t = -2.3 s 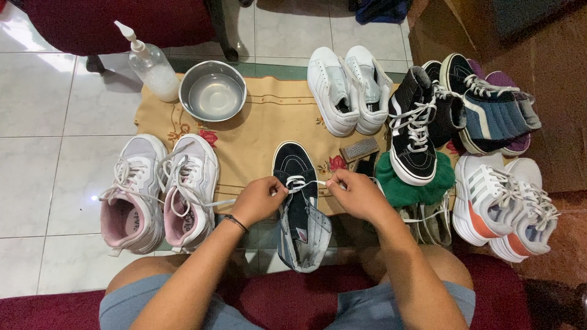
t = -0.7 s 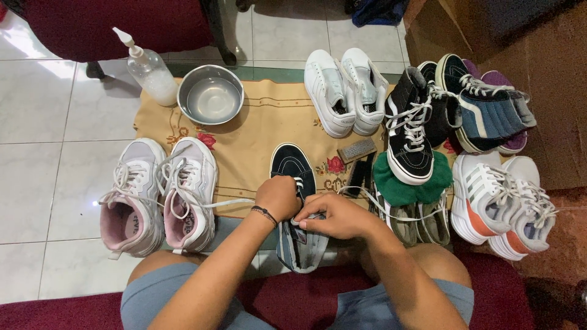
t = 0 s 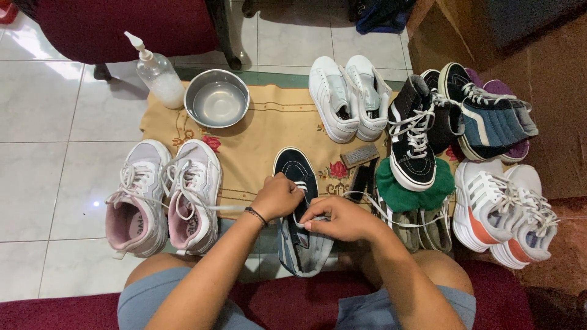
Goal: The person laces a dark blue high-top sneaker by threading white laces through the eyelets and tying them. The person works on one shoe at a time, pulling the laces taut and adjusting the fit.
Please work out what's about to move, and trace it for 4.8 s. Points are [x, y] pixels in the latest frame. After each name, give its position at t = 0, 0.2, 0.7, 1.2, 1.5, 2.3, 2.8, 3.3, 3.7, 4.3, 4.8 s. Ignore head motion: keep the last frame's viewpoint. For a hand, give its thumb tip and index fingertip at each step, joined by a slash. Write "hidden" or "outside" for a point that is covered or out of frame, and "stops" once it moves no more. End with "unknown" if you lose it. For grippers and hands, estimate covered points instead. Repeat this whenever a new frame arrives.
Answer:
dark blue high-top sneaker: [300, 211] [299, 211] [297, 211] [297, 211] [297, 211] [297, 211] [287, 214] [294, 214] stops
white shoelace: [300, 198] [298, 197] [292, 189] [295, 189] [294, 190] [318, 188] [313, 192] [321, 188] [323, 185] stops
left hand: [300, 192]/[293, 200] [300, 177]/[299, 195] [201, 123]/[205, 142] [24, 138]/[65, 134] [120, 123]/[111, 137] [313, 198]/[293, 204] [296, 206]/[286, 203] [314, 204]/[306, 197] [335, 211]/[334, 195] [333, 203]/[323, 197] [303, 194]/[299, 193]
right hand: [305, 227]/[302, 228] [308, 222]/[306, 226] [360, 180]/[362, 185] [381, 178]/[389, 183] [399, 181]/[402, 177] [490, 179]/[483, 184] [386, 196]/[387, 198] [345, 188]/[337, 186] [344, 176]/[338, 172] [351, 177]/[344, 171] [395, 177]/[383, 171]

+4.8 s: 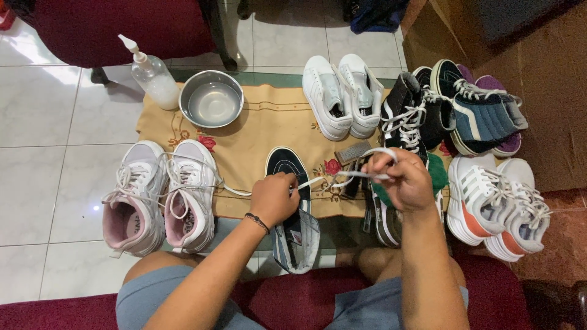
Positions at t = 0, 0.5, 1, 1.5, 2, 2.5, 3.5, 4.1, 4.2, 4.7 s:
dark blue high-top sneaker: [292, 210] [291, 208] [285, 210] [267, 173] [268, 184] [277, 182] [280, 193] stops
white shoelace: [319, 180] [318, 185] [311, 181] [292, 172] [290, 184] [297, 184] [296, 187] [297, 187] [297, 187] [292, 185]
left hand: [297, 191]/[294, 190] [302, 202]/[289, 206] [285, 201]/[285, 201] [261, 188]/[264, 181] [274, 192]/[278, 187] [285, 193]/[289, 192] [291, 194]/[297, 196] [290, 197]/[292, 199] [289, 196]/[290, 199] [276, 181]/[277, 184]
right hand: [385, 172]/[373, 166] [388, 175]/[403, 154] [338, 196]/[341, 195] [342, 187]/[343, 186] [308, 214]/[309, 213] [304, 201]/[300, 197] [302, 201]/[302, 203] [304, 202]/[304, 204] [301, 204]/[303, 200] [297, 210]/[294, 198]

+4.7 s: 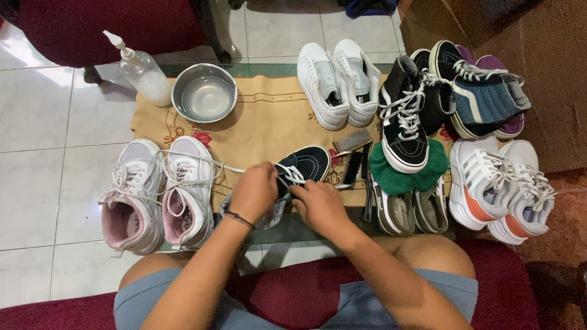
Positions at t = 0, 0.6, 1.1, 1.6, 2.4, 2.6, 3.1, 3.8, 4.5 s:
white shoelace: [289, 177] [281, 179] [289, 177] [284, 178] [252, 181] [267, 181] [283, 179] [266, 190] [280, 178]
left hand: [272, 173]/[274, 177] [250, 163]/[245, 153] [289, 190]/[286, 190] [264, 202]/[263, 202] [166, 159]/[162, 152] [252, 175]/[246, 149] [276, 191]/[275, 190] [241, 200]/[228, 203] [285, 199]/[274, 204]
right hand: [296, 202]/[292, 190] [300, 211]/[290, 190] [304, 216]/[294, 193] [306, 219]/[295, 195] [302, 224]/[287, 195] [302, 219]/[288, 193] [305, 222]/[292, 194] [304, 221]/[289, 190] [293, 208]/[286, 194]

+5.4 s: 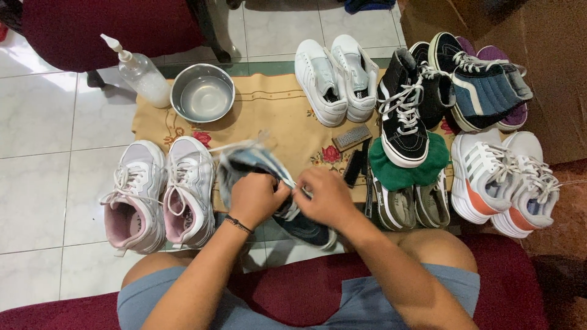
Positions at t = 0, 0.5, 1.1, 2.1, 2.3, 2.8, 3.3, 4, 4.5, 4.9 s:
dark blue high-top sneaker: [276, 194] [282, 189] [275, 185] [284, 187] [284, 186] [284, 186] [288, 184] [282, 185] stops
white shoelace: [290, 197] [295, 193] [297, 185] [352, 193] [351, 192] [351, 199] [313, 203] [276, 188] [254, 213] [276, 209]
left hand: [279, 182]/[269, 199] [286, 175]/[281, 188] [282, 174]/[274, 188] [298, 179]/[286, 190] [298, 179]/[287, 189] [312, 208]/[308, 195] [312, 204]/[308, 209] [222, 189]/[227, 185] [169, 237]/[163, 224] [294, 245]/[306, 243]
right hand: [297, 191]/[301, 190] [303, 178]/[310, 174] [314, 159]/[317, 153] outside outside [586, 149]/[584, 143] [340, 171]/[330, 160] [349, 152]/[340, 137] [362, 135]/[356, 127] [286, 200]/[295, 240]

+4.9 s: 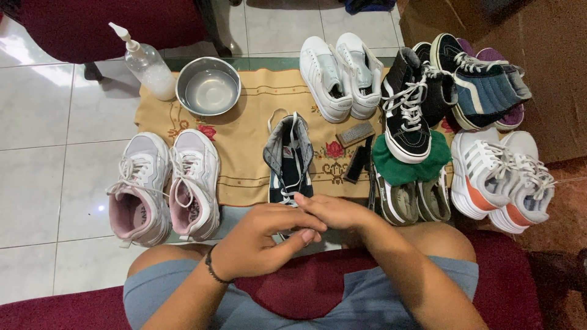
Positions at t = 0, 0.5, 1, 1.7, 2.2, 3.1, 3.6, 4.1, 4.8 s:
dark blue high-top sneaker: [290, 179] [290, 179] [296, 172] [296, 167] [296, 201] [294, 206] [294, 205] [294, 206] [296, 211]
white shoelace: [290, 202] [313, 228] [305, 196] [302, 190] [306, 208] [306, 216] [306, 216] [304, 218] [307, 221]
left hand: [313, 234]/[325, 232] [309, 265]/[317, 252] [295, 217]/[280, 215] [296, 216]/[284, 215] [304, 230]/[297, 209] [295, 214]/[300, 214] [295, 219]/[302, 211] [299, 223]/[302, 218] [304, 229]/[306, 224]
right hand: [297, 195]/[304, 234] [337, 187]/[326, 185] [341, 177]/[335, 168] [333, 179]/[328, 174] [324, 207]/[314, 200] [314, 214]/[312, 212] [316, 216]/[314, 214] [313, 218]/[311, 216] [312, 220]/[309, 219]

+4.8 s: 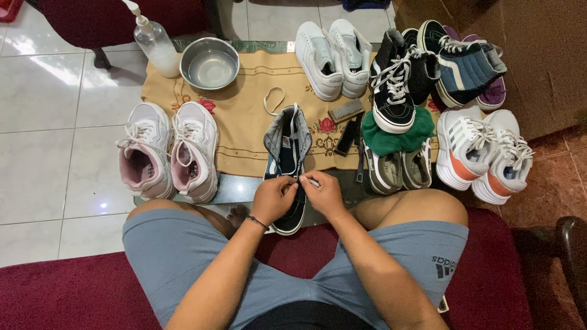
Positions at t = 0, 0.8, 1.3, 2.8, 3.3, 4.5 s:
dark blue high-top sneaker: [287, 169] [286, 169] [286, 168] [289, 169] [290, 169] [288, 135]
white shoelace: [297, 179] [293, 178] [294, 177] [289, 177] [292, 176] [287, 148]
left hand: [294, 185]/[296, 182] [288, 177]/[290, 174] [290, 177]/[293, 174] [281, 186]/[279, 169] [282, 239]/[298, 181] [296, 198]/[292, 182]
right hand: [302, 178]/[300, 177] [293, 185]/[303, 170] [294, 182]/[302, 170] [308, 183]/[309, 176] [307, 189]/[309, 182] [311, 169]/[308, 171]

